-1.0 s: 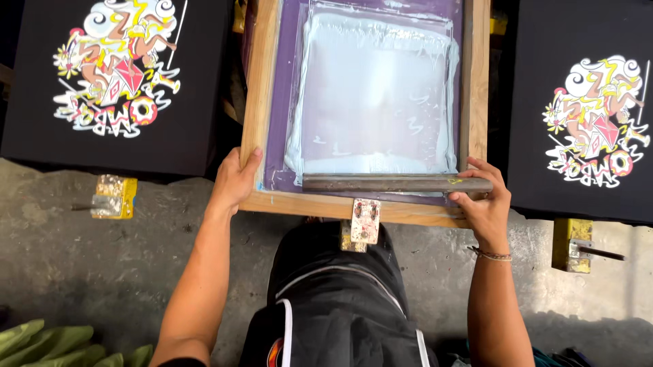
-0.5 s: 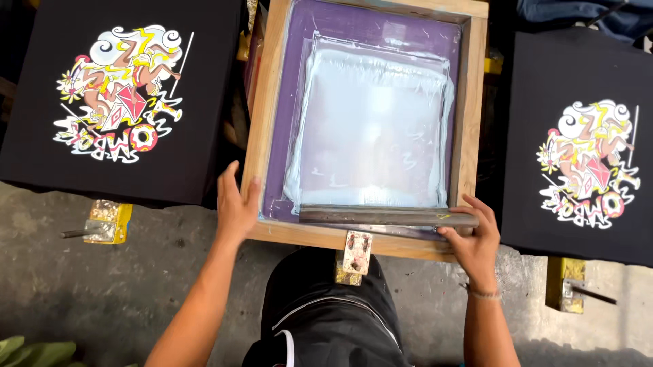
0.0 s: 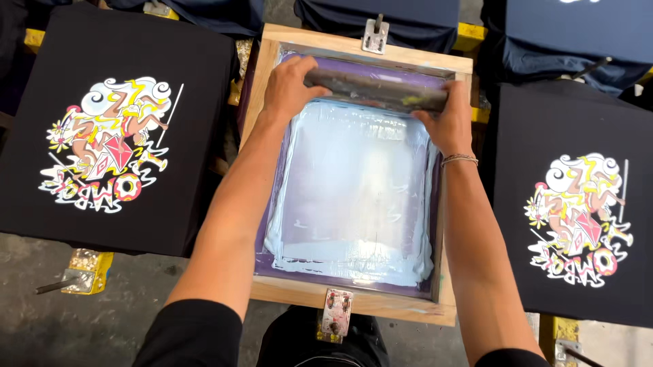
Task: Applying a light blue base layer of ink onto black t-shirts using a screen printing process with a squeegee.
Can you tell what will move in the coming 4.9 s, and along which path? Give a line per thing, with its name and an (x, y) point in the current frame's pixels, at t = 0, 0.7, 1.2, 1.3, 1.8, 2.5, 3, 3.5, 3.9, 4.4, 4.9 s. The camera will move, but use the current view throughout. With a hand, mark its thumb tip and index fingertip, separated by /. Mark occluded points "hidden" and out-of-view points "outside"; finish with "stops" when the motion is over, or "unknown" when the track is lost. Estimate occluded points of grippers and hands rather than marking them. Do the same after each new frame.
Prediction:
wooden printing screen with purple mesh: (357, 175) (357, 175) (339, 174) (340, 163) (329, 184) (341, 199) (380, 191) (373, 175) (374, 177) (373, 161) (373, 161)
long dark squeegee: (377, 90) (357, 247) (345, 276) (350, 265) (359, 176) (357, 308) (404, 282) (392, 260) (392, 263) (403, 143) (400, 83)
left hand: (329, 97)/(312, 82) (292, 237)/(291, 231) (336, 335)/(314, 336) (338, 324)/(318, 340) (339, 333)/(317, 356) (204, 261)/(206, 264) (257, 240)/(258, 242) (256, 228)/(254, 232) (259, 233)/(252, 226) (348, 145)/(337, 131) (349, 90)/(337, 73)
right hand: (415, 117)/(443, 98) (413, 262)/(430, 251) (345, 280)/(322, 259) (344, 277)/(322, 257) (361, 182)/(338, 166) (430, 332)/(447, 303) (465, 305)/(481, 288) (451, 278)/(468, 261) (444, 276)/(460, 261) (444, 163)/(476, 147) (434, 107)/(468, 87)

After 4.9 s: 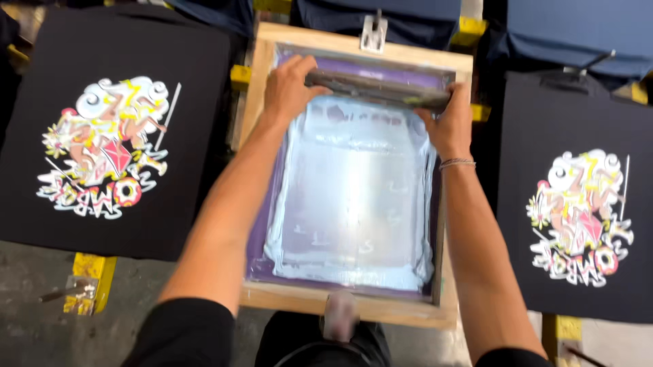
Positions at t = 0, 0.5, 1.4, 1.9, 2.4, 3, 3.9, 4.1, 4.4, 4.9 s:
wooden printing screen with purple mesh: (355, 173) (355, 173) (342, 170) (344, 190) (393, 204) (393, 176) (386, 184) (390, 184) (389, 171) (389, 171)
long dark squeegee: (380, 90) (358, 272) (365, 125) (357, 296) (415, 331) (412, 269) (411, 289) (412, 292) (407, 274) (419, 84)
left hand: (327, 98)/(314, 80) (296, 276)/(292, 264) (344, 339)/(328, 359) (253, 314)/(252, 306) (252, 281)/(243, 265) (286, 254)/(267, 237) (284, 262)/(268, 245) (286, 262)/(267, 241) (327, 288)/(310, 255) (364, 92)/(347, 78)
right hand: (415, 113)/(449, 93) (410, 284)/(433, 283) (367, 143)/(344, 126) (415, 320)/(427, 298) outside/(510, 353) (474, 294)/(484, 281) (469, 309)/(485, 289) (466, 310)/(481, 288) (452, 293)/(486, 275) (452, 113)/(486, 93)

